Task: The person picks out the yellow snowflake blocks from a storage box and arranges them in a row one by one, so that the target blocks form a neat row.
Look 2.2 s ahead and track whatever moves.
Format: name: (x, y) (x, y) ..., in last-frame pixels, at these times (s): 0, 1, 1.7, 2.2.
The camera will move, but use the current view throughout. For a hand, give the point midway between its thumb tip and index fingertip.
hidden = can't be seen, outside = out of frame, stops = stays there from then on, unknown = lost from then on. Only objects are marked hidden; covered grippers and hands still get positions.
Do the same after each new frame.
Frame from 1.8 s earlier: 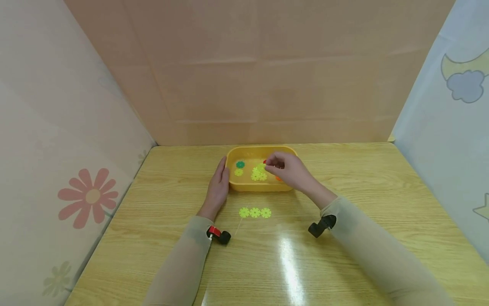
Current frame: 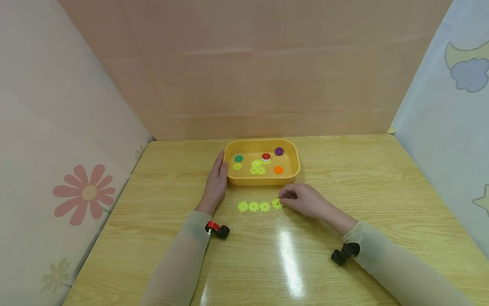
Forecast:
right hand: (284, 203) (283, 209) (283, 207) (278, 192)

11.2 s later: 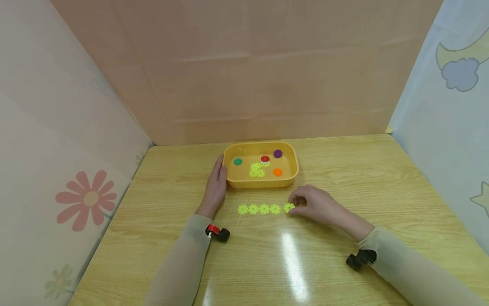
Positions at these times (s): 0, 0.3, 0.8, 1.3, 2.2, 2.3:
right hand: (294, 211) (293, 210) (291, 211) (291, 212) (286, 183) (282, 178)

